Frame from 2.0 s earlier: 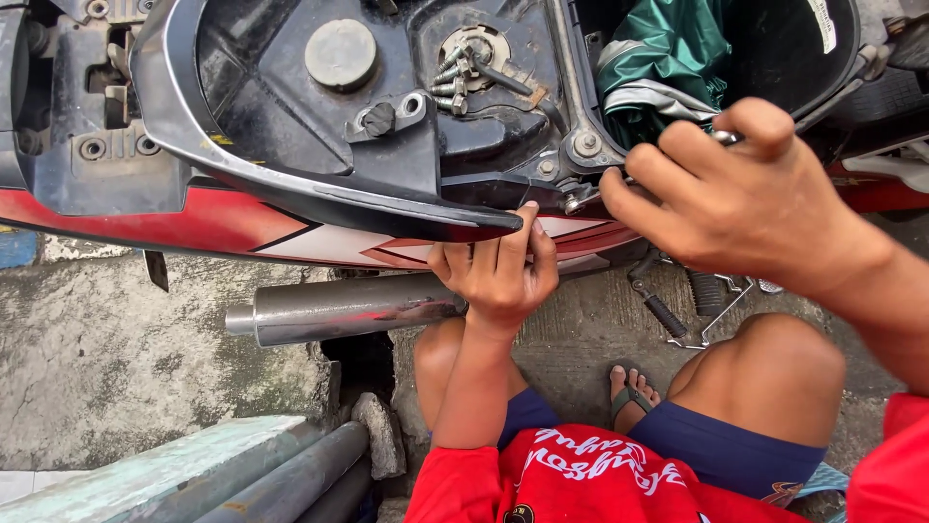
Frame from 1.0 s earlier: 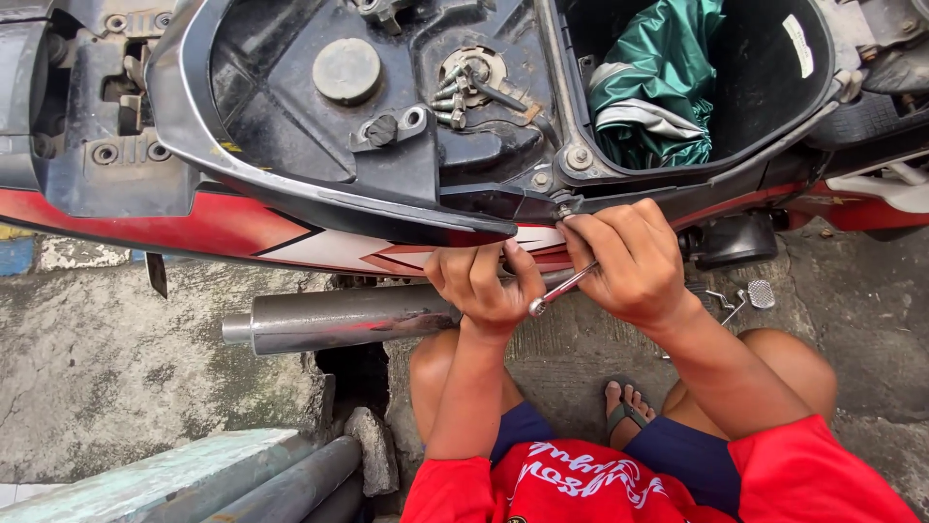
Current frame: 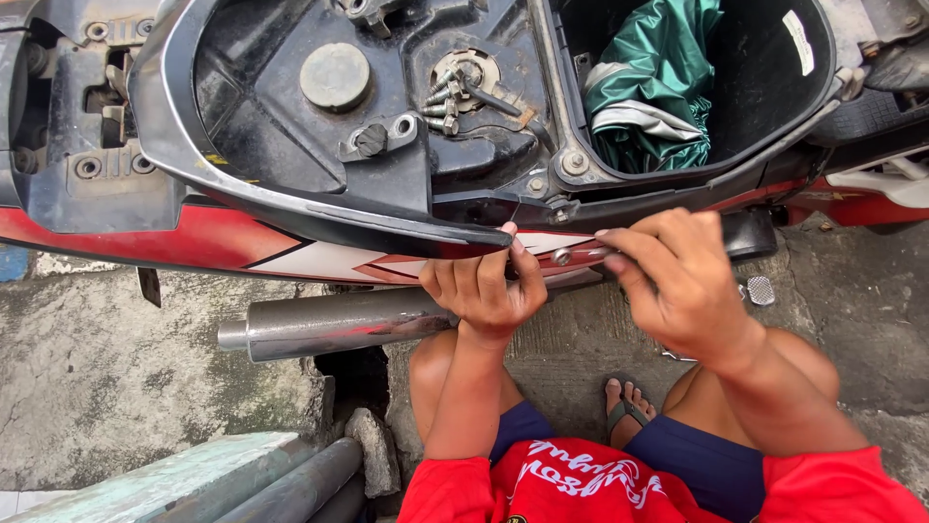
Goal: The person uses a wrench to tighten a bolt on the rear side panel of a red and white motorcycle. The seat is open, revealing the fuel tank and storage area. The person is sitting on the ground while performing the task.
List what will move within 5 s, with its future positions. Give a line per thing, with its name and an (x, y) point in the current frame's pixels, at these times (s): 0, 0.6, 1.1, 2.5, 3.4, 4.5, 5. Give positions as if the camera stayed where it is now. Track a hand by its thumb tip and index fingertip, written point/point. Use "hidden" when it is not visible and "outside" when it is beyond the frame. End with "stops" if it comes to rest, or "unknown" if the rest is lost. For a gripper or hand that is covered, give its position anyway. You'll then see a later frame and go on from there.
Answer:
silver metal wrench: (627, 250) (624, 191) hidden (632, 178) (600, 253) hidden (628, 231)
right hand: (606, 259)/(602, 235) (625, 185)/(634, 210) (590, 192)/(622, 219) (626, 173)/(642, 207) (584, 243)/(589, 238) (573, 227)/(585, 214) (609, 222)/(610, 219)

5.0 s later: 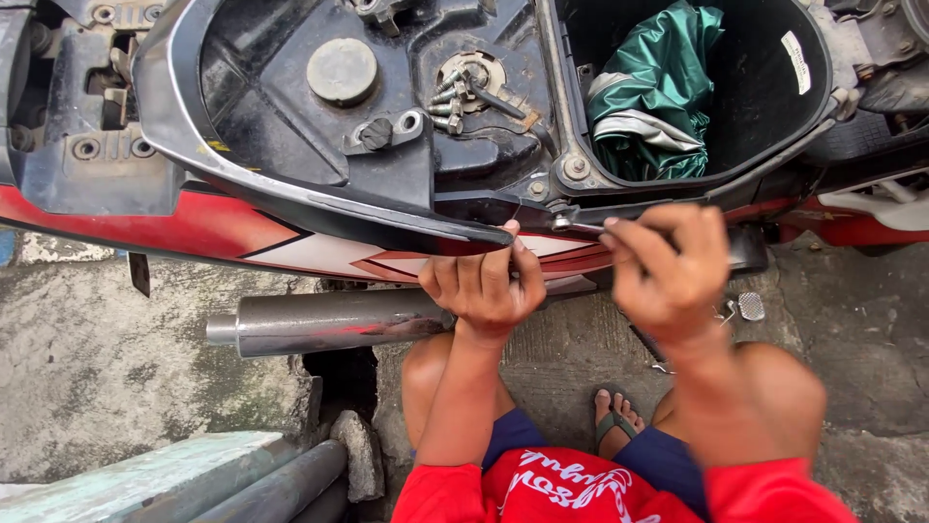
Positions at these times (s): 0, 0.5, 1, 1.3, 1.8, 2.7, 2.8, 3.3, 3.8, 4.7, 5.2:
silver metal wrench: (627, 234) (644, 232) (606, 162) (596, 205) (584, 257) (654, 194) (644, 198) (616, 188) (628, 195) (649, 206) (636, 197)
right hand: (609, 225)/(610, 222) (625, 225)/(619, 232) (597, 187)/(630, 210) (602, 200)/(622, 221) (578, 251)/(581, 245) (657, 188)/(650, 215) (647, 190)/(652, 222) (617, 183)/(638, 210) (597, 202)/(617, 224) (609, 210)/(618, 214) (585, 208)/(607, 224)

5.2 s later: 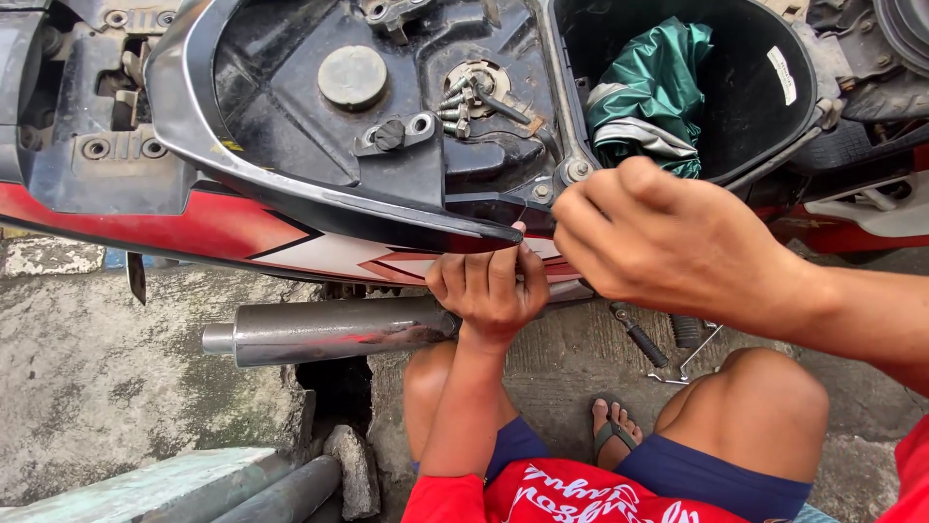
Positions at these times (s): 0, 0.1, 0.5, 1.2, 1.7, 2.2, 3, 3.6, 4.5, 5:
silver metal wrench: (634, 203) (631, 201) (603, 257) (615, 198) (616, 243) (656, 208) (609, 256) (629, 201) (592, 249) (644, 196)
left hand: (518, 242)/(516, 234) (518, 243)/(517, 235) (523, 246)/(523, 231) (530, 259)/(522, 253) (524, 258)/(515, 251) stops
right hand: (585, 213)/(606, 229) (589, 201)/(617, 218) (575, 248)/(591, 241) (605, 202)/(622, 236) (584, 236)/(619, 242) (633, 200)/(620, 219) (587, 239)/(606, 251) (614, 192)/(633, 232) (575, 244)/(596, 250) (606, 197)/(629, 211)

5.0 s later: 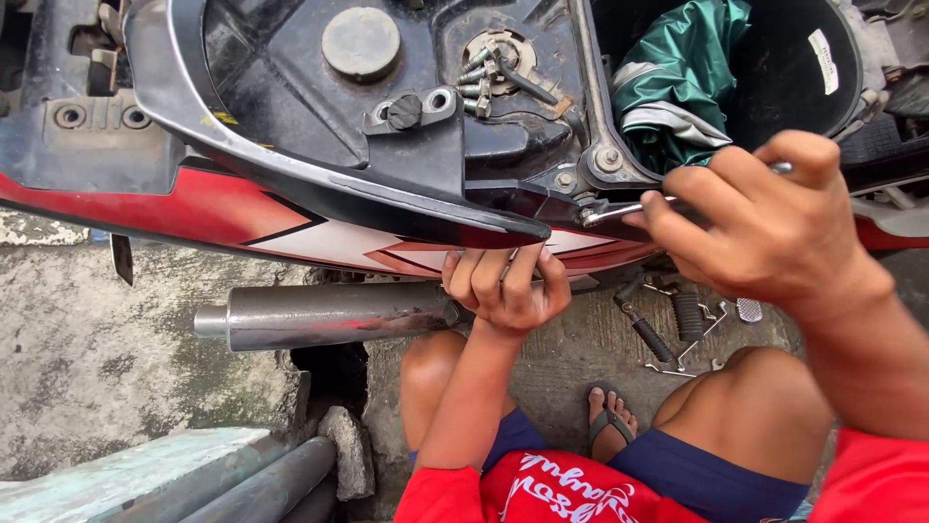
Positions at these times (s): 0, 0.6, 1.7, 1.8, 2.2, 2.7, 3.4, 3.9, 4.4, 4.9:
silver metal wrench: (679, 196) (658, 227) (678, 200) (683, 208) (646, 258) (667, 183) (669, 178) (670, 175) (653, 250) (662, 185)
small silver bolt: (586, 215) (585, 216) (598, 212) (591, 213) (576, 212) (593, 216) (595, 206) (597, 198) (584, 205) (599, 208)
left hand: (540, 255)/(531, 245) (537, 252)/(527, 248) (532, 254)/(524, 249) (532, 254)/(525, 249) (520, 260)/(516, 248) (523, 263)/(518, 256) (527, 267)/(522, 263) (526, 268)/(523, 266) (524, 257)/(523, 251) (525, 259)/(527, 254)
right hand: (637, 195)/(661, 211) (620, 217)/(645, 229) (658, 201)/(665, 228) (667, 189)/(661, 214) (619, 246)/(633, 256) (665, 172)/(668, 232) (627, 197)/(656, 231) (650, 176)/(667, 221) (619, 247)/(639, 248) (646, 197)/(666, 233)

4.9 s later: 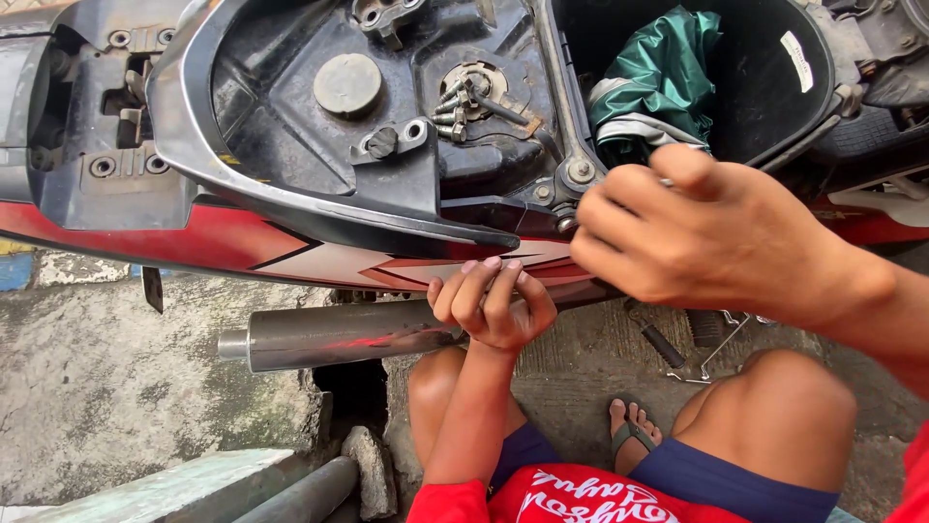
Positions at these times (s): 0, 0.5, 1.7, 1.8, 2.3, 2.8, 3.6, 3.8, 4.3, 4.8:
silver metal wrench: (620, 200) (633, 235) (613, 199) (630, 197) (617, 261) (625, 189) (636, 196) (638, 198) (655, 218) (599, 191)
right hand: (604, 213)/(630, 245) (598, 228)/(615, 238) (597, 206)/(613, 227) (601, 194)/(609, 221) (587, 253)/(599, 250) (611, 189)/(620, 223) (578, 234)/(604, 231) (608, 196)/(610, 209) (628, 209)/(619, 221) (585, 197)/(621, 235)

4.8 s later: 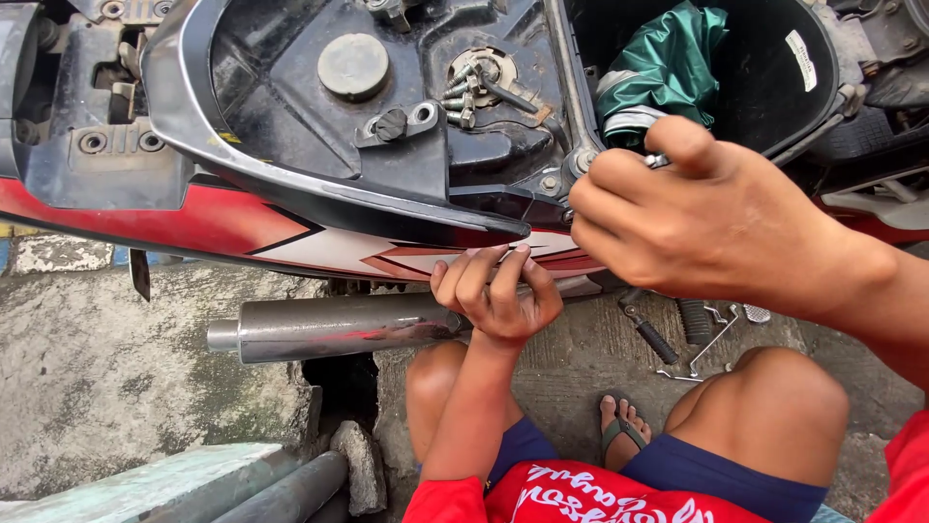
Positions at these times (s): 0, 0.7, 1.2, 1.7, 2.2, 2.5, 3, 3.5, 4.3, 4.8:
silver metal wrench: (617, 186) (694, 204) (618, 179) (654, 209) (634, 190) (646, 199) (664, 213) (626, 194) hidden hidden
right hand: (604, 192)/(637, 231) (648, 193)/(656, 209) (591, 201)/(626, 223) (616, 196)/(619, 209) (616, 196)/(638, 227) (586, 231)/(607, 229) (622, 208)/(627, 217) (612, 208)/(635, 227) (584, 224)/(607, 220) (587, 212)/(613, 216)

